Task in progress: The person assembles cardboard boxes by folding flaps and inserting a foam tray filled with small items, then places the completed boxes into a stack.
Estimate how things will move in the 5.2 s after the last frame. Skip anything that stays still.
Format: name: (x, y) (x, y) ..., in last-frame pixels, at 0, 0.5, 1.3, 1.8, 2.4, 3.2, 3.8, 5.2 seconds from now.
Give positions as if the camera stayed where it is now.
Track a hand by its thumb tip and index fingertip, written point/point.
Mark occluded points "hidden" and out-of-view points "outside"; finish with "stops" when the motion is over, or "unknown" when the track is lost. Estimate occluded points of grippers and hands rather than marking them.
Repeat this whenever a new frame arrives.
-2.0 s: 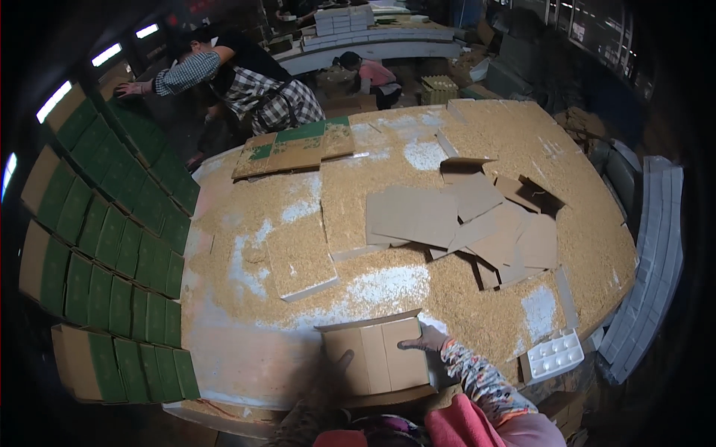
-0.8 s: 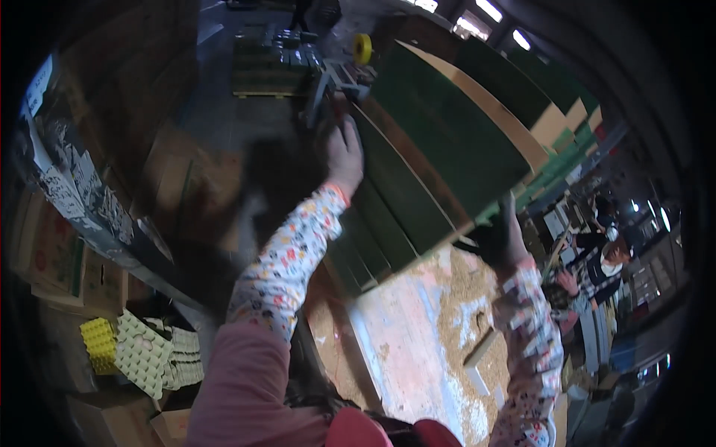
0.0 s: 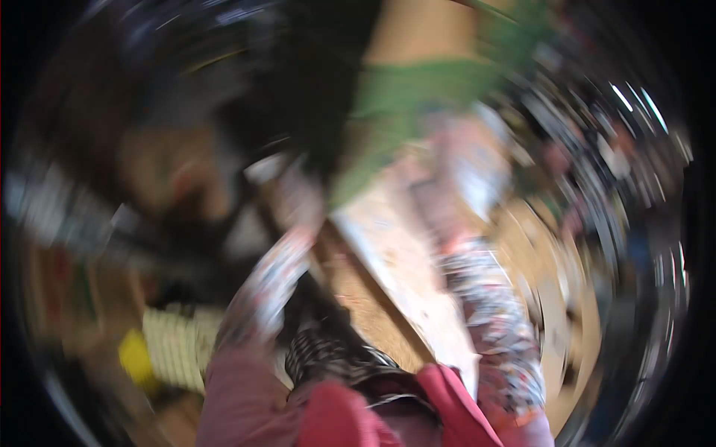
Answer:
loose pile of flattened cartons: hidden hidden hidden hidden hidden outside outside (557, 415)
left hand: (320, 178)/(314, 172) (380, 296)/(372, 281) (477, 392)/(477, 383) (467, 446)/(474, 442) outside outside outside outside/(559, 442)
right hand: (415, 166)/(431, 132) (468, 400)/(472, 404) (503, 405)/(503, 403) outside outside outside outside outside

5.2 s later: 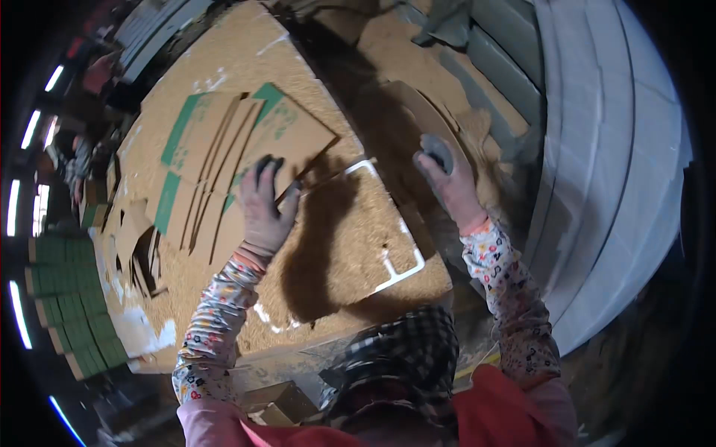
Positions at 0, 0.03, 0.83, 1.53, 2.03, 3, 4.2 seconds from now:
loose pile of flattened cartons: (235, 162) (240, 157) (220, 159) stops
bundle of flattened cartons: hidden hidden (370, 174) (495, 87) (408, 121) (146, 294) (105, 342)
left hand: (296, 191)/(279, 161) (304, 176)/(288, 147) (350, 150)/(326, 129) (351, 152)/(329, 128) (321, 340)/(310, 313) (165, 388)/(160, 378) (132, 382)/(134, 376)
right hand: (419, 157)/(426, 139) (431, 156)/(436, 143) (373, 205)/(371, 202) (517, 103)/(529, 103) unknown

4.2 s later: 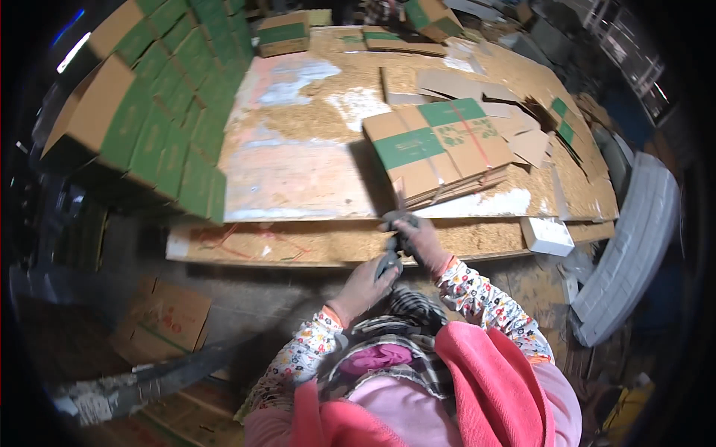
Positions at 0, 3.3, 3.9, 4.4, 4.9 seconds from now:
bundle of flattened cartons: (436, 149) (490, 189) (487, 202) stops
green and brown cardboard box: hidden (502, 175) (559, 133) (551, 144) (551, 152)
left hand: (396, 272)/(392, 262) (418, 178)/(423, 187) (513, 92)/(500, 107) (548, 153)/(536, 114) (529, 153)/(515, 137)
right hand: (396, 222)/(388, 218) (562, 203)/(553, 207) (597, 136)/(597, 133) (565, 132)/(561, 121) (581, 150)/(566, 146)

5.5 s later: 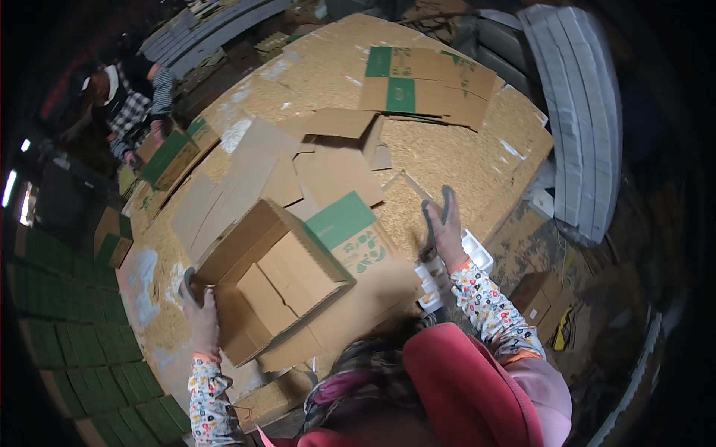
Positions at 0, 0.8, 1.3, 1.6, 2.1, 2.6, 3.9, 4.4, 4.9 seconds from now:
green and brown cardboard box: (274, 282) (274, 273) (306, 309) (309, 290) (323, 299) (285, 279) (286, 276) (286, 276) (287, 285)
foam tray filled with husks: (445, 174) (430, 176) (284, 252) (295, 249) (302, 260) (281, 276) (287, 283) stops
brown cardboard sheet: hidden hidden hidden hidden hidden hidden (246, 169) (216, 147) (226, 367)
left hand: (210, 288)/(188, 270) (203, 274)/(207, 262) (214, 257)/(230, 244) (229, 252)/(223, 240) (236, 259)/(232, 247) (221, 264)/(216, 250) (223, 200)/(195, 186) (234, 178)/(232, 186) (265, 317)/(252, 296)
right hand: (434, 208)/(451, 195) (477, 213)/(468, 194) (319, 184)/(315, 194) (340, 179)/(334, 183) (362, 191)/(359, 197) (329, 246)/(327, 236) (341, 129)/(339, 134) (326, 127)/(326, 122) (307, 251)/(288, 205)

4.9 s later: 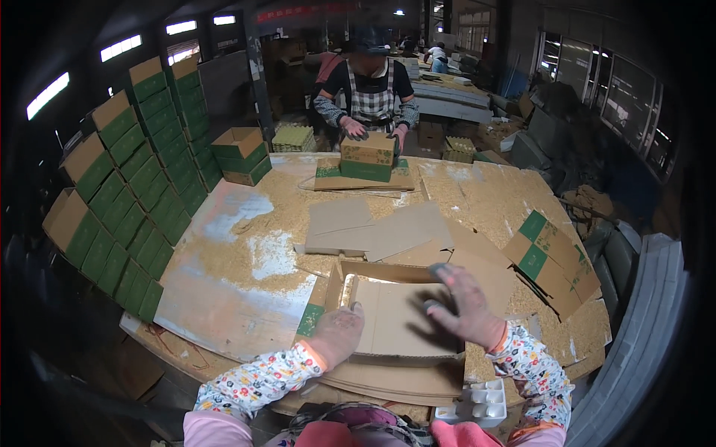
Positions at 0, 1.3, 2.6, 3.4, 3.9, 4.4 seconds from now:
green and brown cardboard box: (397, 315) (236, 315) (214, 310) stops
brown cardboard sheet: (401, 318) (185, 309) hidden (199, 317) stops
green and brown cardboard box: hidden (344, 324) (444, 307) (419, 294) (416, 304) (412, 306)
left hand: (355, 322)/(356, 302) (263, 387)/(266, 388) (346, 271)/(342, 268) (413, 304)/(394, 312) (404, 378)/(401, 355) (394, 359)/(417, 356)
right hand: (437, 304)/(448, 268) (268, 317)/(283, 305) (540, 304)/(542, 300) (489, 259)/(487, 244) (470, 269)/(476, 255) (445, 281)/(461, 262)

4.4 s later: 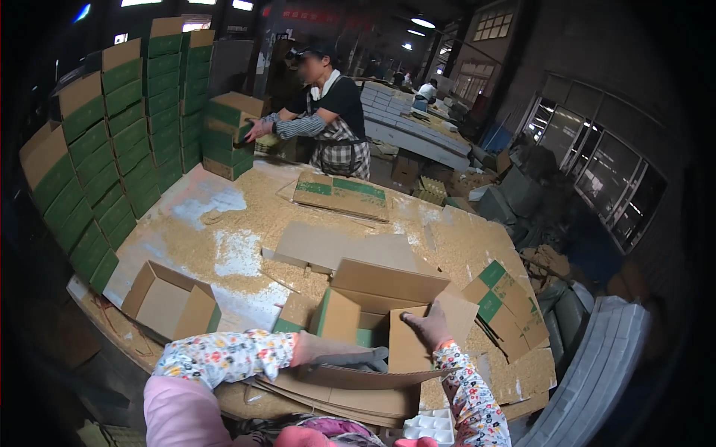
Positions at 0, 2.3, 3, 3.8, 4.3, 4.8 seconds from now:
green and brown cardboard box: (380, 330) (274, 336) (362, 345) (341, 330) (351, 322) (358, 335)
foam tray filled with husks: hidden (488, 387) (413, 310) (345, 339) hidden hidden
brown cardboard sheet: hidden (397, 324) (406, 318) (416, 311) (340, 325) (350, 345)
left hand: (365, 376)/(383, 376) (239, 274)/(248, 251) (327, 262)/(339, 268) (308, 284)/(306, 274) (328, 359)/(346, 330) (311, 316)/(298, 297)
right hand: (410, 311)/(426, 296) (494, 413)/(492, 407) (469, 326)/(458, 320) (440, 323)/(449, 309) (391, 332)/(404, 303) (421, 333)/(420, 324)

